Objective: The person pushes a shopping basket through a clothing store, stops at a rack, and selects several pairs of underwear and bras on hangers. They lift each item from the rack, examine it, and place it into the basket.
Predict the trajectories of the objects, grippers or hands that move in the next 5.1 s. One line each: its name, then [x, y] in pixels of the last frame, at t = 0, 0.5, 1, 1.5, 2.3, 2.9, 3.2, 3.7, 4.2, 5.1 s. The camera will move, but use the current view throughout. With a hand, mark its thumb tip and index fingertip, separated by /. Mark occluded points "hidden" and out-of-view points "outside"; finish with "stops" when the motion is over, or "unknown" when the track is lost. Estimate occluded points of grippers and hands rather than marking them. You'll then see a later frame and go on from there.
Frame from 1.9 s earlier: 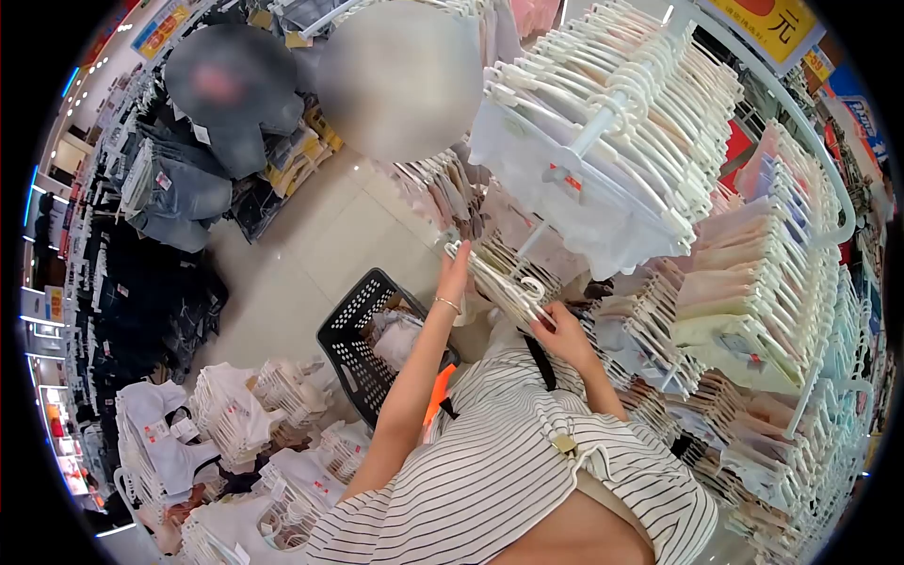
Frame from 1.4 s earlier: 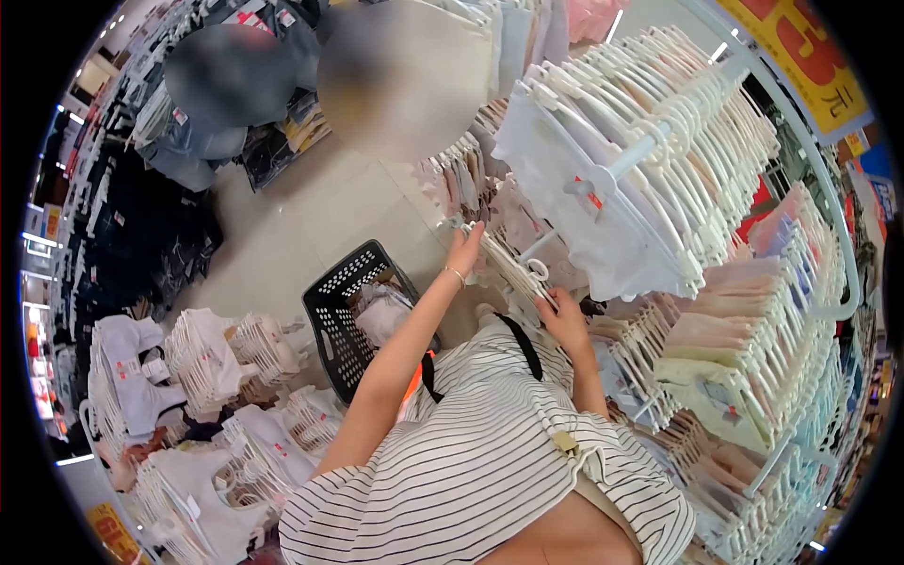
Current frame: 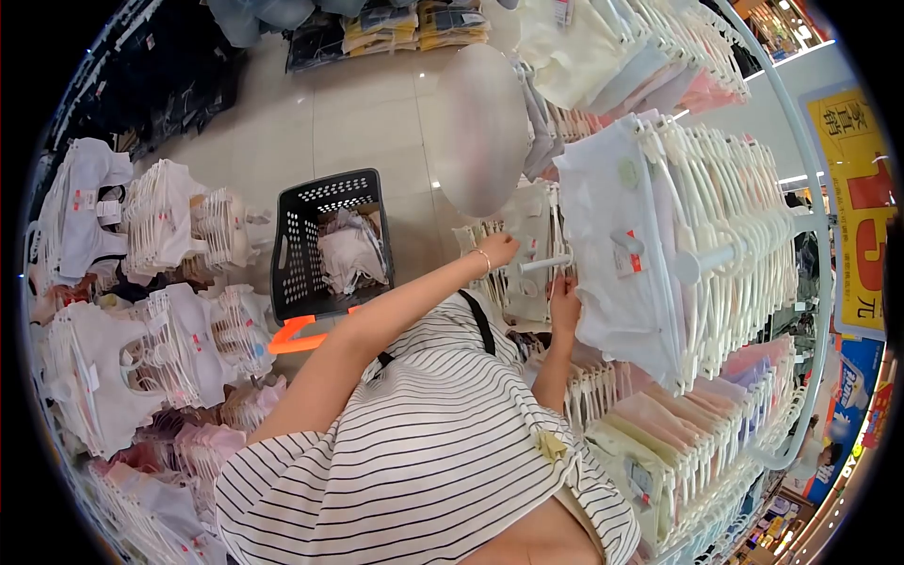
cream underwear on white hangers: [531, 257] [537, 235] [528, 244] stops
bunch of pink underwear on white hangers: [346, 257] [346, 257] [346, 257] [346, 257] [346, 257] [346, 257] [349, 252] [344, 249] [329, 213] [423, 243]
left hand: [519, 243]/[513, 249] [557, 285]/[575, 260] [538, 244]/[536, 225] [343, 277]/[347, 280] [350, 303]/[347, 304] [335, 268]/[330, 268] [350, 259]/[340, 259] [344, 272]/[342, 272] [328, 263]/[334, 261] [378, 254]/[395, 253]
right hand: [561, 276]/[556, 282] [558, 281]/[576, 270] [558, 273]/[581, 265] [549, 278]/[569, 268] [376, 270]/[375, 266] [367, 262]/[373, 259] [372, 254]/[378, 258] [346, 247]/[352, 244] [344, 225]/[344, 233] [491, 268]/[487, 276]

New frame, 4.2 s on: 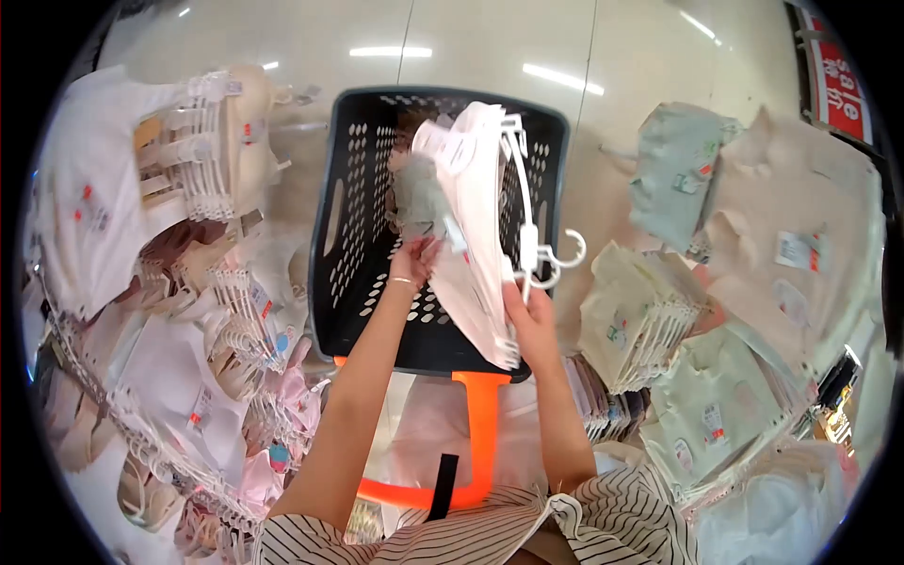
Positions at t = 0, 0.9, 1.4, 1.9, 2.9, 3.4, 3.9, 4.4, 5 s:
bunch of pink underwear on white hangers: [473, 226] [660, 489] [651, 463] [659, 450] [689, 439] [692, 468] [699, 447] [704, 448] [695, 454]
left hand: [414, 239]/[424, 235] [614, 539]/[625, 505] [639, 458]/[641, 441] [647, 460]/[669, 440] [684, 477]/[701, 458] [700, 533]/[729, 531] [705, 523]/[737, 521] [700, 510]/[739, 511] [702, 510]/[738, 507]
right hand: [509, 286]/[500, 293] [690, 544]/[680, 536] [684, 540]/[681, 525] [680, 525]/[683, 513] [700, 507]/[702, 495] [707, 506]/[707, 500] [711, 489]/[721, 475] [719, 504]/[732, 503] [741, 483]/[743, 475]

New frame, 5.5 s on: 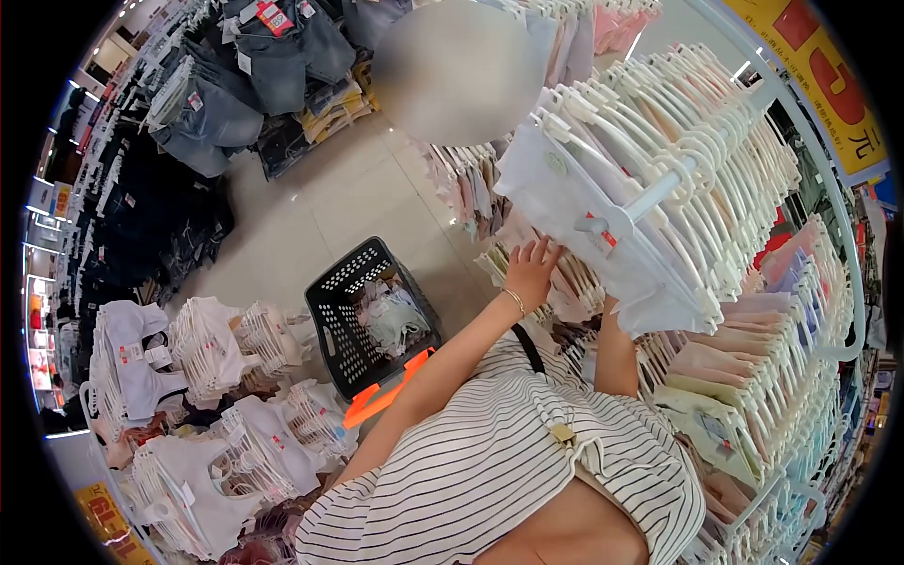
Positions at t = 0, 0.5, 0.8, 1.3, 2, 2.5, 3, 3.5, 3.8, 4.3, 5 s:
pale green underwear on white hanger: [391, 319] [391, 319] [391, 319] [391, 319] [391, 319] [391, 319] [391, 319] [387, 321] [377, 313] [365, 313] [295, 371]
pale mauve underwear on white hanger: hidden hidden hidden hidden hidden hidden hidden [398, 339] [390, 335] [397, 340] [323, 314]
left hand: [545, 275]/[556, 245] [547, 274]/[559, 244] [548, 275]/[551, 245] [547, 275]/[549, 242] [501, 293]/[493, 258] [359, 385]/[350, 386] [384, 352]/[384, 356] [400, 338]/[399, 342] [393, 334]/[396, 341] [399, 345]/[400, 345] [311, 355]/[325, 334]
right hand: [591, 239]/[598, 232] [583, 240]/[591, 229] [581, 240]/[591, 227] [570, 248]/[582, 229] [548, 276]/[557, 268] [422, 353]/[426, 334] [404, 337]/[403, 340] [404, 321]/[414, 316] [395, 314]/[400, 315] [376, 309]/[376, 308] [312, 366]/[307, 366]

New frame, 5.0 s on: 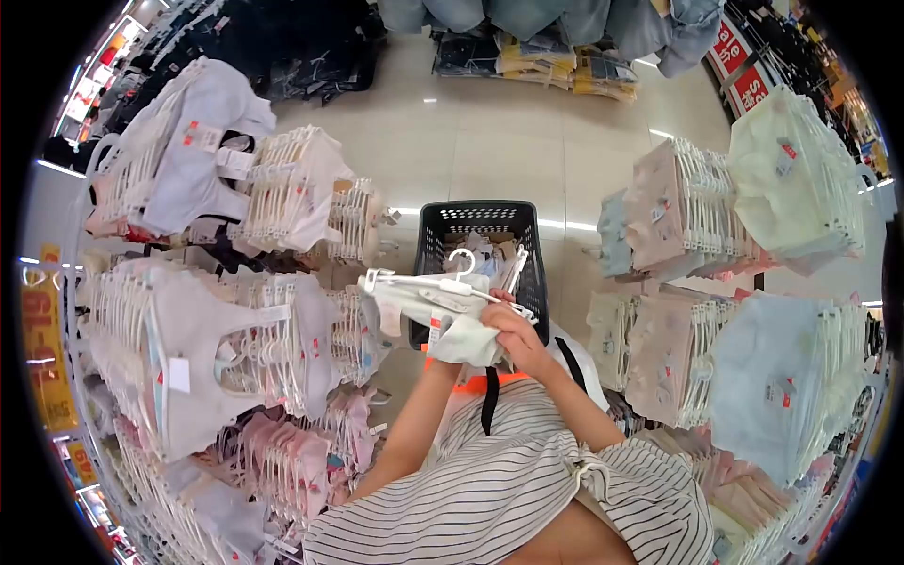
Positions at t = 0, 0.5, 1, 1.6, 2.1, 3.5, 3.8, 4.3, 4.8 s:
pale green underwear on white hanger: [441, 314] [453, 338] [575, 328] [705, 323] [708, 359] [671, 374] [699, 384] stops
pale mauve underwear on white hanger: [506, 271] [510, 244] [612, 269] [597, 316] [576, 351] [575, 316] [597, 319] [658, 336] [612, 354]
left hand: [464, 304]/[487, 289] [446, 328]/[486, 310] [582, 349]/[596, 338] [653, 357]/[651, 356] [643, 353]/[664, 351] [618, 325]/[615, 291] [669, 359]/[656, 314] [602, 274]/[596, 272] [638, 317]/[639, 320]
right hand: [498, 336]/[487, 331] [530, 365]/[532, 354] [653, 352]/[648, 346] [730, 400]/[724, 394] [741, 420]/[728, 421] [679, 410]/[688, 409] [671, 410]/[678, 388] [712, 416]/[702, 404] [684, 415]/[673, 414]

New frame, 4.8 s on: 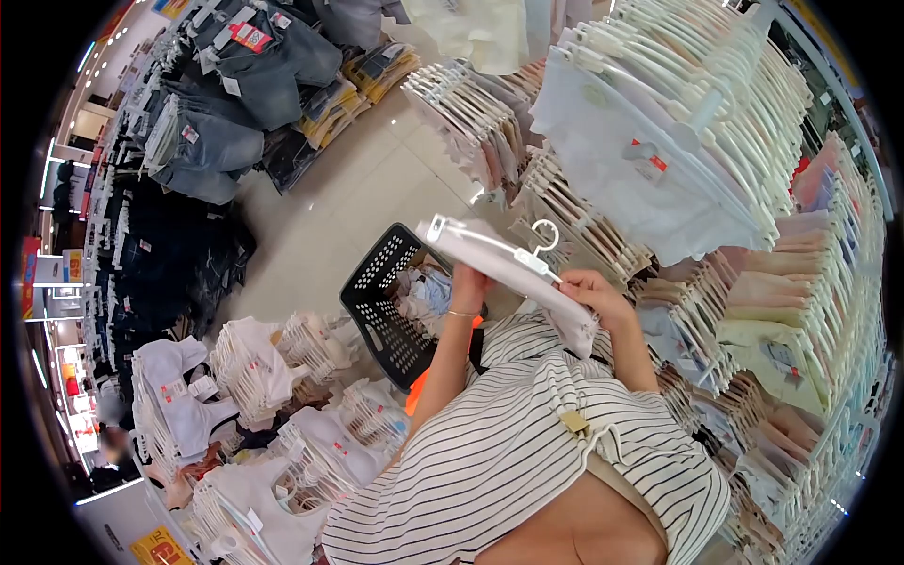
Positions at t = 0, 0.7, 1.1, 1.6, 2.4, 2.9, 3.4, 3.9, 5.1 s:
pale mauve underwear on white hanger: [516, 275] [543, 255] [557, 245] [566, 239] [568, 227] stops
left hand: [464, 247]/[484, 241] [514, 222]/[504, 211] [544, 203]/[528, 184] [555, 205]/[544, 168] [395, 345]/[398, 348] [416, 354]/[420, 357] [424, 320]/[427, 325] [432, 307]/[431, 310] [387, 271]/[386, 273]
right hand: [562, 287]/[555, 293] [595, 268]/[599, 269] [594, 254]/[600, 253] [606, 242]/[611, 236] [517, 295]/[515, 290] [461, 317]/[451, 314] [446, 305]/[446, 301] [440, 299]/[441, 292] [431, 247]/[419, 257]

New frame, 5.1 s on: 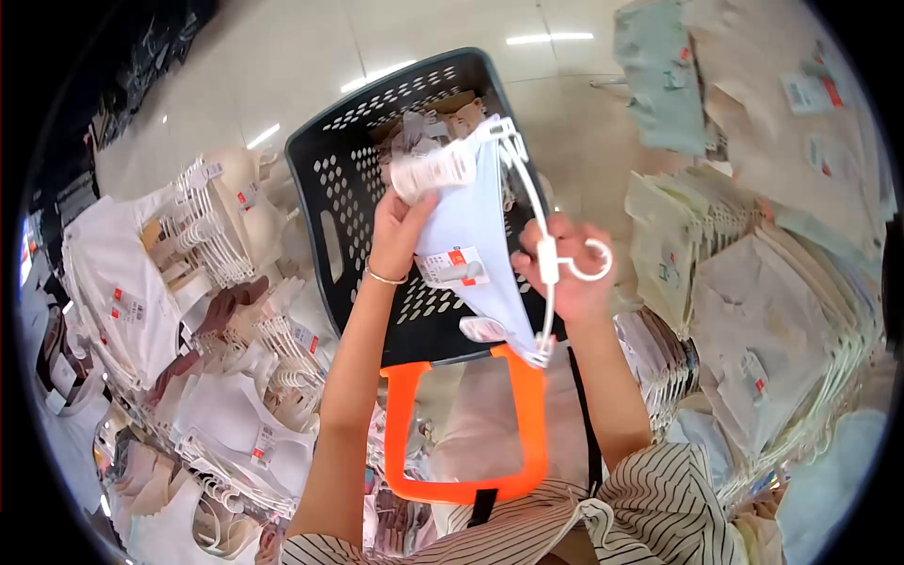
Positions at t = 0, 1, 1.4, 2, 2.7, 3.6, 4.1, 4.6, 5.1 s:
light blue underwear on white hanger: [477, 247] [746, 378] [765, 398] [769, 361] [762, 336] stops
light pink underwear on white hanger: [422, 191] [422, 191] [422, 191] [422, 191] [422, 191] [441, 195] [441, 200] [433, 206] [646, 311]
left hand: [434, 187]/[428, 189] [758, 416]/[762, 397] [801, 399]/[797, 383] [783, 322]/[786, 305] [611, 272]/[604, 268] [423, 171]/[407, 161] [421, 180]/[414, 179] [358, 150]/[369, 155] [665, 248]/[679, 221]
right hand: [599, 224]/[562, 233] [787, 468]/[774, 434] [803, 486]/[799, 462] [828, 454]/[836, 435] [688, 401]/[700, 394] [479, 190]/[487, 180] [469, 200]/[478, 202] [481, 217]/[484, 225] [711, 387]/[708, 383]

